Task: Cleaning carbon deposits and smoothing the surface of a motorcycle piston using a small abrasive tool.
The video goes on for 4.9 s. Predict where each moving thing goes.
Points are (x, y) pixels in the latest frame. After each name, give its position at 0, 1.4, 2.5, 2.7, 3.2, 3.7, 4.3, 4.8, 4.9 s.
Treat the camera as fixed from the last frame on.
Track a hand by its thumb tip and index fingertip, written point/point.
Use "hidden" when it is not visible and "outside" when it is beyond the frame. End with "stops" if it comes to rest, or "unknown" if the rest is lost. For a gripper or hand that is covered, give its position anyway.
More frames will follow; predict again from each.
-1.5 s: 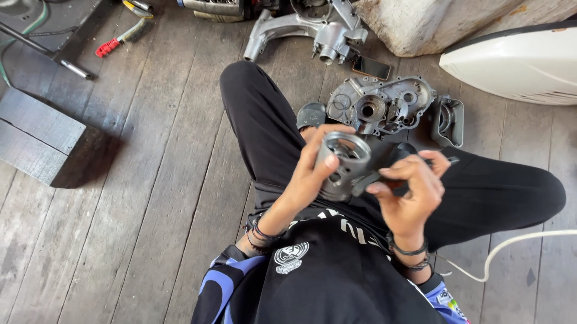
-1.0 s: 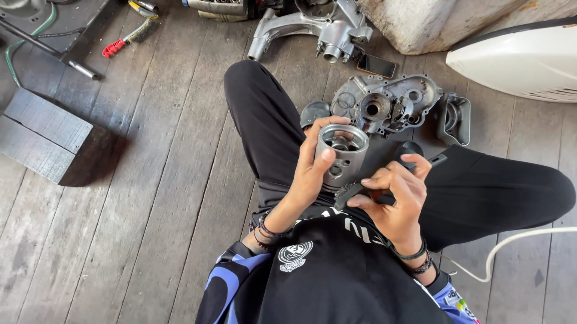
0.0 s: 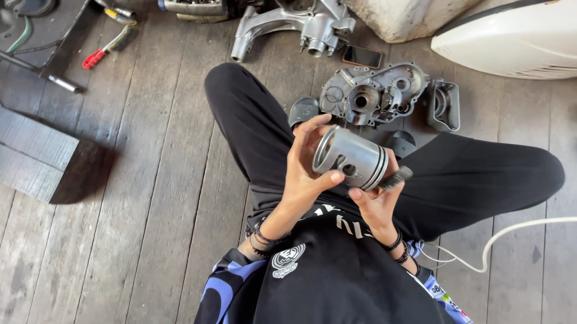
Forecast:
silver metal piston: (351, 159) (351, 167) (354, 172) (359, 173) (354, 173) (356, 173) (359, 178) (349, 167) (345, 169)
small dark gray wire brush: (393, 180) (404, 176) (409, 180) (411, 184) (410, 182) (413, 183) (417, 181) (415, 168) (407, 170)
left hand: (341, 174)/(327, 117) (357, 191)/(354, 139) (366, 198)/(348, 139) (365, 201)/(355, 141) (362, 199)/(350, 140) (364, 203)/(352, 141) (361, 205)/(359, 143) (344, 182)/(352, 134) (333, 170)/(355, 134)
right hand: (348, 192)/(367, 153) (369, 206)/(390, 178) (379, 208)/(397, 178) (378, 219)/(395, 183) (379, 209)/(396, 178) (379, 215)/(397, 182) (396, 209)/(407, 177) (379, 190)/(399, 166) (386, 185)/(397, 164)

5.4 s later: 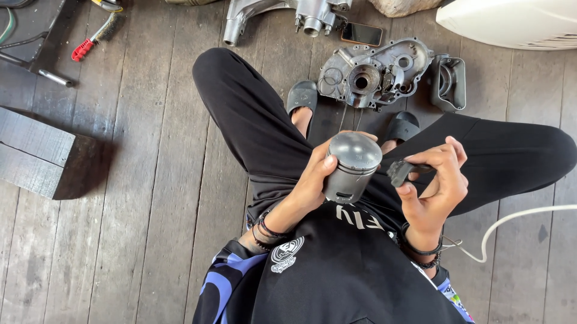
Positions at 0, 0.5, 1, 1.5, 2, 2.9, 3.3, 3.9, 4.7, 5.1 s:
silver metal piston: (351, 167) (357, 166) (356, 172) (360, 172) (357, 173) (352, 185) (355, 183) (354, 192) (355, 198) (360, 189)
small dark gray wire brush: (415, 168) (414, 174) (425, 170) (411, 183) (422, 181) (433, 178) (419, 188) (403, 206) (413, 202) (426, 196)
left hand: (335, 157)/(370, 139) (349, 181)/(366, 140) (342, 182)/(371, 144) (344, 182)/(372, 147) (349, 197)/(367, 144) (324, 151)/(387, 166) (329, 172)/(387, 156) (325, 160)/(393, 170) (329, 183)/(387, 177) (342, 189)/(380, 161)
right hand: (392, 192)/(407, 163) (372, 207)/(395, 171) (382, 206)/(410, 173) (367, 224)/(393, 187) (373, 219)/(401, 184) (435, 200)/(422, 172) (429, 221)/(405, 181) (402, 255)/(390, 183) (409, 242)/(410, 195) (396, 228)/(416, 196)

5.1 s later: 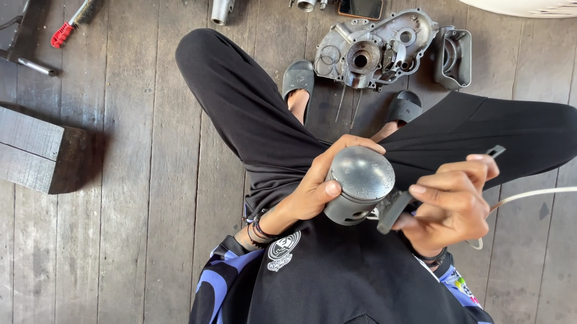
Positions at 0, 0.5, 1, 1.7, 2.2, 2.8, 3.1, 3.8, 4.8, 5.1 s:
silver metal piston: (358, 184) (358, 186) (361, 192) (359, 187) (360, 169) (359, 178) (356, 179) (360, 192) (352, 186) (342, 164)
small dark gray wire brush: (429, 188) (434, 191) (437, 198) (433, 194) (425, 191) (407, 195) (412, 192) (431, 178) (415, 167) (396, 194)
left hand: (338, 187)/(380, 151) (343, 204)/(375, 154) (350, 215)/(374, 157) (352, 210)/(370, 152) (358, 197)/(348, 133) (354, 208)/(361, 138) (355, 219)/(364, 146) (366, 230)/(369, 160) (373, 210)/(368, 160) (364, 192)/(355, 145)
right hand: (397, 223)/(418, 188) (406, 227)/(426, 196) (412, 230)/(433, 203) (407, 224)/(428, 197) (391, 213)/(415, 196) (369, 220)/(397, 195) (386, 219)/(408, 194) (429, 185)/(424, 166) (395, 172)/(413, 172) (375, 193)/(393, 187)

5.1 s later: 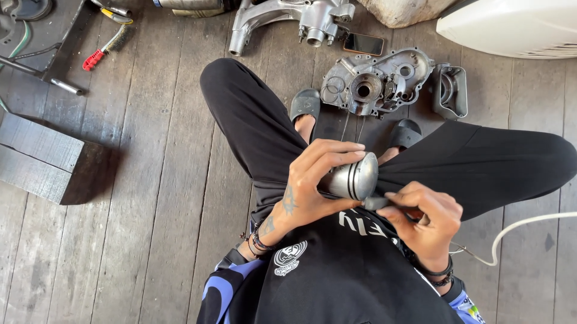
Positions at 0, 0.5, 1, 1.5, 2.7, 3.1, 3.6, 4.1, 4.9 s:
silver metal piston: (351, 176) (348, 169) (351, 174) (349, 176) (354, 184) stops
small dark gray wire brush: (400, 208) (385, 203) (402, 197) (399, 200) (412, 182) (407, 201) (408, 199) (401, 204) (412, 194)
left hand: (370, 201)/(362, 158) (369, 183)/(362, 149) (373, 188)/(367, 158) (370, 187)/(366, 160) (377, 197)/(372, 167) (377, 197)/(374, 168) (378, 197)/(374, 169) (376, 193)/(373, 163) (376, 199)/(370, 166)
right hand: (380, 205)/(397, 202) (367, 196)/(381, 198) (385, 190)/(397, 192) (379, 195)/(391, 196) (394, 180)/(404, 184) (387, 194)/(398, 197) (388, 193)/(399, 196) (382, 200)/(394, 201) (390, 193)/(403, 195)

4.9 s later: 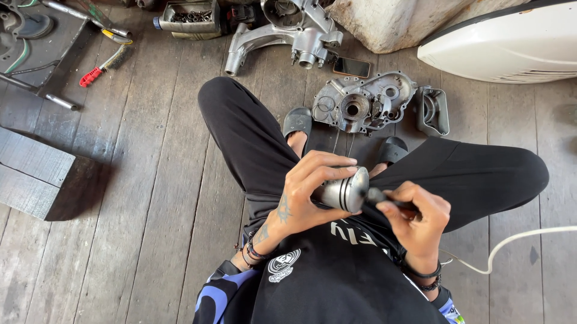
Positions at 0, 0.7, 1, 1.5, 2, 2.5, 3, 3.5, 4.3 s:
right hand: (377, 201)/(390, 203) (378, 208)/(389, 206) (376, 210)/(390, 211) (373, 207)/(385, 210) (372, 201)/(386, 206) (376, 207)/(390, 208) (372, 211)/(388, 212) (376, 203)/(389, 209) (377, 208)/(394, 212)

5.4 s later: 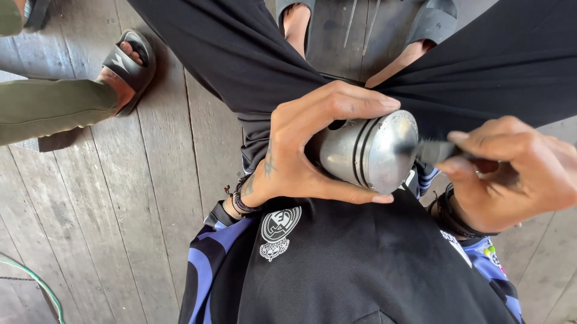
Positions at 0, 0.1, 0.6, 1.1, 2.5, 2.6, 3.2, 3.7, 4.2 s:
silver metal piston: (368, 150) (366, 151) (373, 164) (370, 162) (340, 184) (345, 195) (336, 168) (337, 167) (350, 184)
small dark gray wire brush: (464, 157) (461, 167) (455, 162) (459, 160) (429, 167) (439, 156) (423, 169) (424, 161) (432, 145)
left hand: (398, 204)/(385, 109) (399, 204)/(385, 108) (391, 211)/(393, 110) (391, 215)/(389, 115) (367, 226)/(366, 144) (368, 235)/(372, 157) (367, 209)/(358, 130) (370, 209)/(356, 130) (374, 223)/(376, 144)
right hand: (442, 157)/(467, 146) (441, 165)/(466, 155) (429, 169)/(455, 158) (429, 172)/(455, 162) (405, 178)/(427, 159) (409, 167)/(433, 153) (394, 171)/(423, 165) (395, 167)/(423, 161) (406, 153)/(427, 146)

